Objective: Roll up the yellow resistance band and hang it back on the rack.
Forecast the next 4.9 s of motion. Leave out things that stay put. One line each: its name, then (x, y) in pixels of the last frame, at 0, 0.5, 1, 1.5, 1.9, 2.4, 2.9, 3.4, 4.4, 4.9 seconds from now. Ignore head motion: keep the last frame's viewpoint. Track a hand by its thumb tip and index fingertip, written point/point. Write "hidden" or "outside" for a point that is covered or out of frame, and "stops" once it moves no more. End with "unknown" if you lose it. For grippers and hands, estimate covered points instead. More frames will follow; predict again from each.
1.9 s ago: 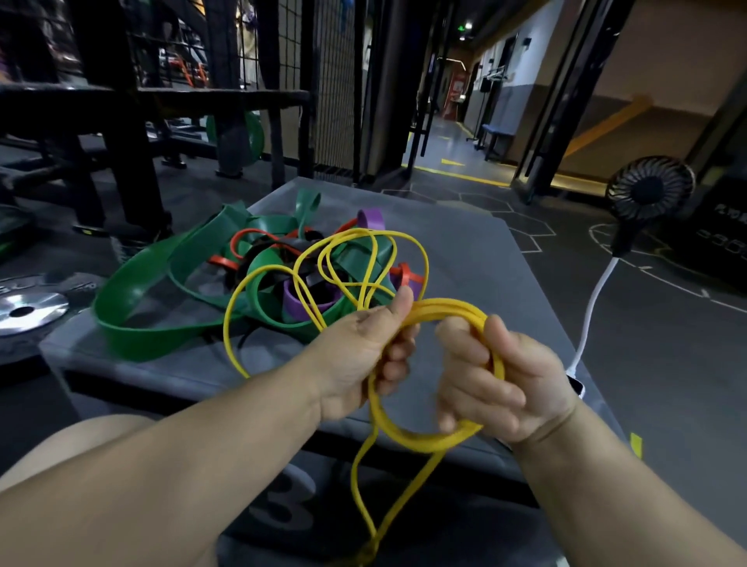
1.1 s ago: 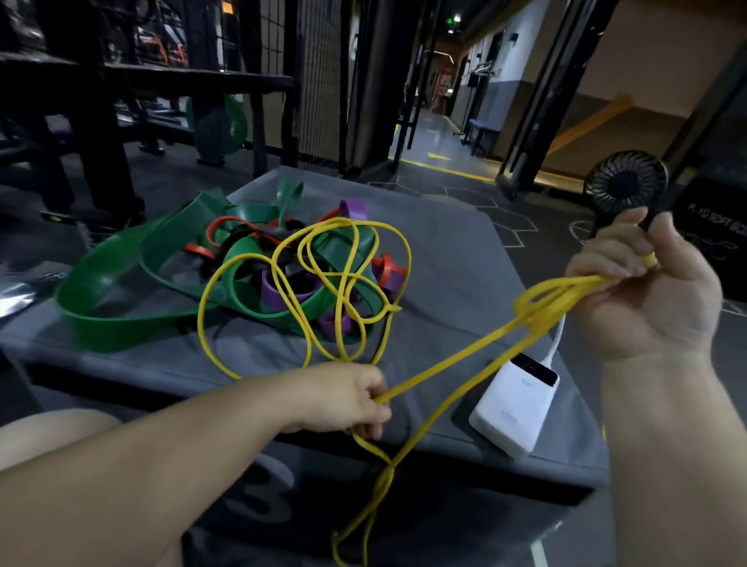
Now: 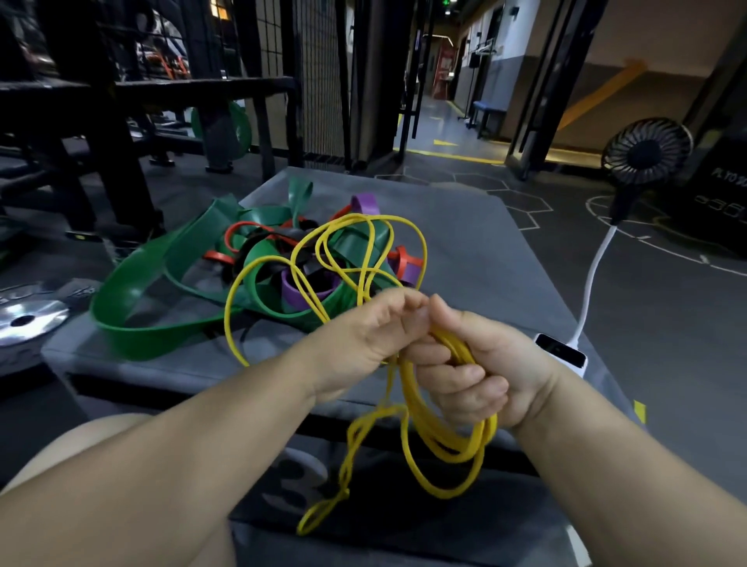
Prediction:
yellow resistance band: (444, 415) (425, 392) (517, 328) (560, 309) (457, 383) (438, 403) (439, 378) (469, 356) (508, 326) (579, 289)
left hand: (442, 310)/(440, 325) (417, 275)/(409, 331) (429, 397)/(433, 395) (450, 415)/(447, 419) (470, 357)/(455, 348) (447, 309)/(431, 302) (417, 316)/(428, 304) (428, 363)/(435, 345) (444, 370)/(435, 392) (428, 382)/(425, 392)
right hand: (422, 301)/(436, 356) (432, 304)/(450, 352) (568, 203)/(551, 222) (633, 190)/(621, 207) (425, 304)/(429, 329) (435, 314)/(431, 351) (463, 317)/(487, 353) (471, 262)/(452, 296) (554, 209)/(521, 209) (633, 194)/(622, 164)

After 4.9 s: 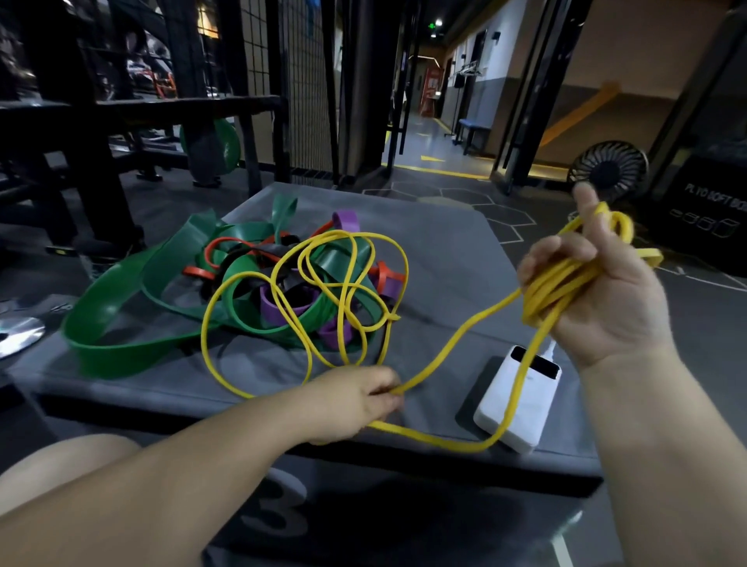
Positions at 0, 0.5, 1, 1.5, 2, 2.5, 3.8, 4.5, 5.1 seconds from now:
yellow resistance band: (543, 304) (447, 393) (436, 405) (480, 366) (480, 344) (489, 337) (444, 363) (413, 378) (412, 341)
left hand: (403, 397)/(399, 406) (433, 408)/(422, 398) (406, 401)/(384, 335) (362, 369)/(388, 372) (412, 432)/(430, 356) (403, 370)/(398, 369) (422, 368)/(399, 298) (408, 335)/(406, 329) (404, 350)/(404, 346)
right hand: (588, 214)/(578, 185) (405, 322)/(378, 343) (432, 333)/(443, 363) (493, 271)/(499, 295) (493, 261)/(500, 287) (502, 265)/(505, 287) (431, 345)/(424, 337) (414, 371)/(404, 350) (442, 318)/(408, 293)

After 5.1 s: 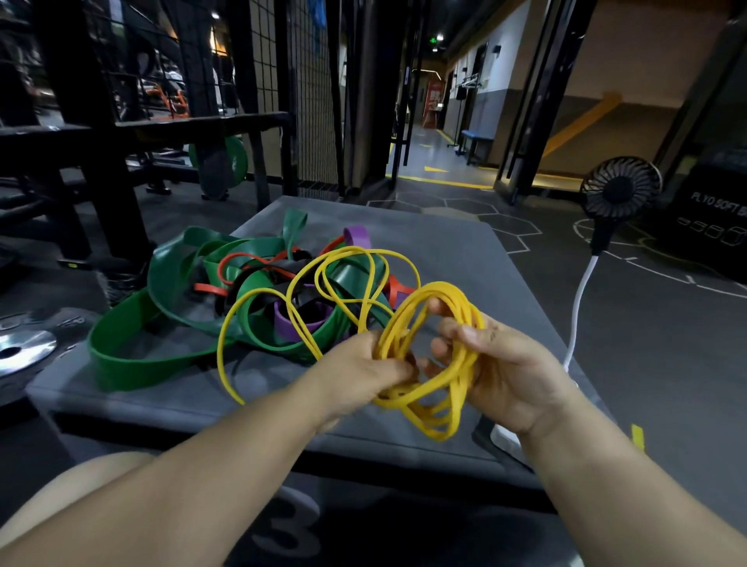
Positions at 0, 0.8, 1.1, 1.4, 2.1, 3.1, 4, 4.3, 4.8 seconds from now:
yellow resistance band: (430, 360) (435, 334) (444, 331) (446, 346) (464, 352) (407, 343) (156, 367) outside hidden
left hand: (421, 368)/(420, 363) (413, 322)/(400, 331) (453, 392)/(432, 333) (443, 389)/(424, 360) (437, 354)/(423, 362) (388, 314)/(386, 315) (120, 344)/(140, 329) outside unknown
right hand: (464, 339)/(427, 312) (466, 305)/(445, 300) (454, 300)/(445, 309) (452, 314)/(434, 316) (456, 311)/(441, 317) (433, 324)/(434, 328) (133, 311)/(178, 323) outside unknown

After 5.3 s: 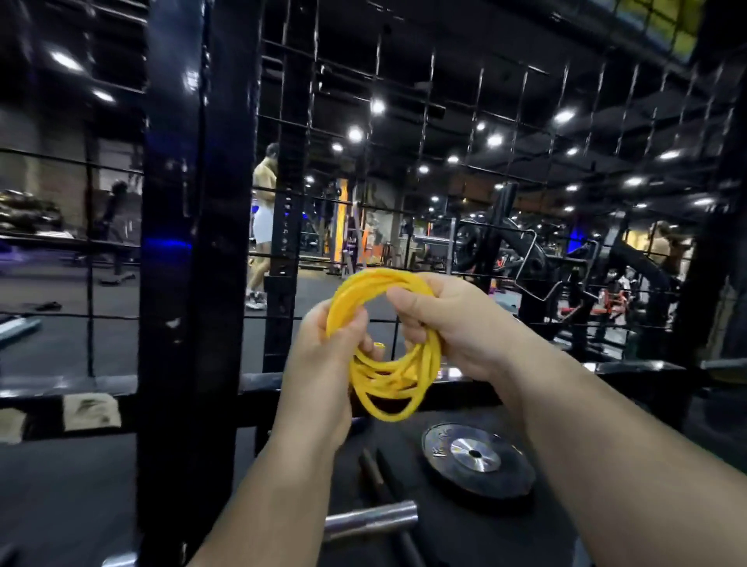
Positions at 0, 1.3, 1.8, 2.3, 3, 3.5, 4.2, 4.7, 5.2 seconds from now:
yellow resistance band: (383, 341) (367, 323) (354, 319) (354, 319) hidden hidden hidden hidden hidden
left hand: (360, 310)/(363, 307) (378, 348)/(374, 367) (376, 384)/(379, 396) (610, 436)/(607, 458) outside outside outside outside outside
right hand: (385, 297)/(404, 311) (364, 318)/(371, 338) (382, 349)/(389, 343) (632, 434)/(621, 460) outside outside outside outside outside

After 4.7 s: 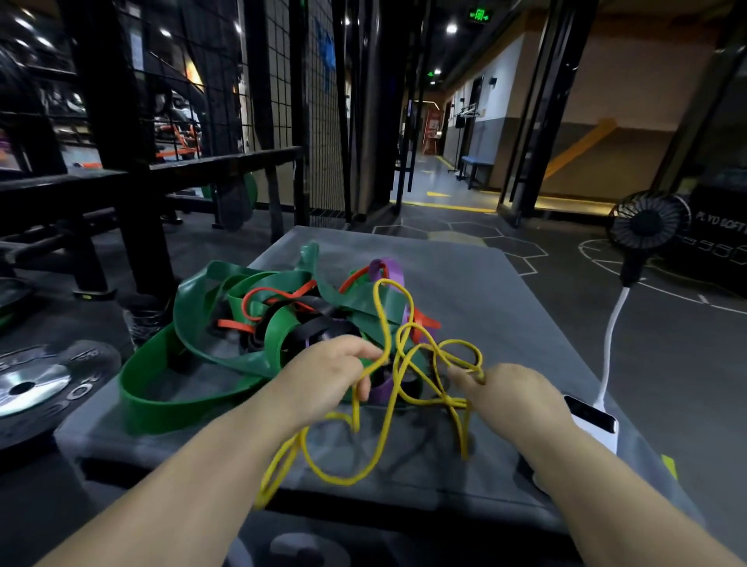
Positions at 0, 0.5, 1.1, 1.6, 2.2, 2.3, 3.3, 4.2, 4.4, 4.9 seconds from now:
yellow resistance band: (391, 392) (396, 418) (408, 437) (401, 430) (449, 429) (453, 430) (420, 458) (412, 462) (413, 467) (412, 469)
left hand: (363, 365)/(388, 359) (388, 376)/(400, 381) (379, 357)/(392, 377) (340, 303)/(352, 318) (390, 426)/(384, 425) (404, 423)/(404, 435) (391, 387)/(375, 409) (396, 421)/(394, 415) (400, 446)/(410, 436) (403, 353)/(404, 361)
right hand: (447, 363)/(483, 404) (421, 363)/(482, 348) (423, 358)/(420, 378) (421, 446)/(407, 482) (568, 258)/(552, 230) (534, 275)/(561, 234) (429, 347)/(418, 439) (419, 353)/(399, 452) (410, 362)/(391, 456) (391, 378)/(401, 452)

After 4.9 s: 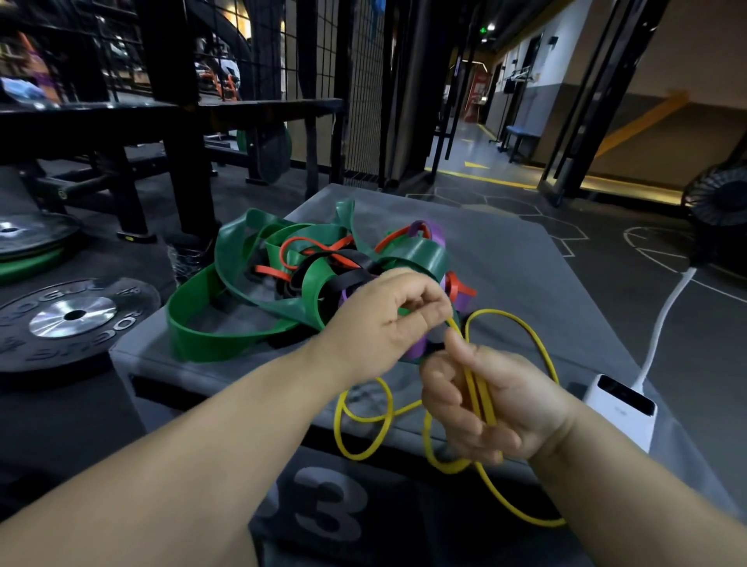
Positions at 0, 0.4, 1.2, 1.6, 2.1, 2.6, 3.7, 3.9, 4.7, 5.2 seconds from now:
yellow resistance band: (455, 415) (476, 429) (434, 389) (470, 393) (504, 394) (474, 411) (482, 405) (490, 401) (515, 413) (462, 430)
left hand: (449, 306)/(448, 315) (464, 332)/(485, 332) (382, 258)/(390, 280) (446, 317)/(443, 335) (447, 404)/(447, 412) (448, 328)/(419, 307) (450, 333)/(453, 352) (448, 371)/(434, 373) (479, 399)/(488, 406) (430, 319)/(425, 307)
right hand: (440, 326)/(442, 399) (464, 308)/(483, 397) (460, 338)/(460, 372) (526, 250)/(546, 300) (590, 224)/(582, 219) (455, 292)/(449, 362) (510, 266)/(528, 310) (536, 256)/(552, 300) (532, 255)/(527, 289) (446, 319)/(447, 374)

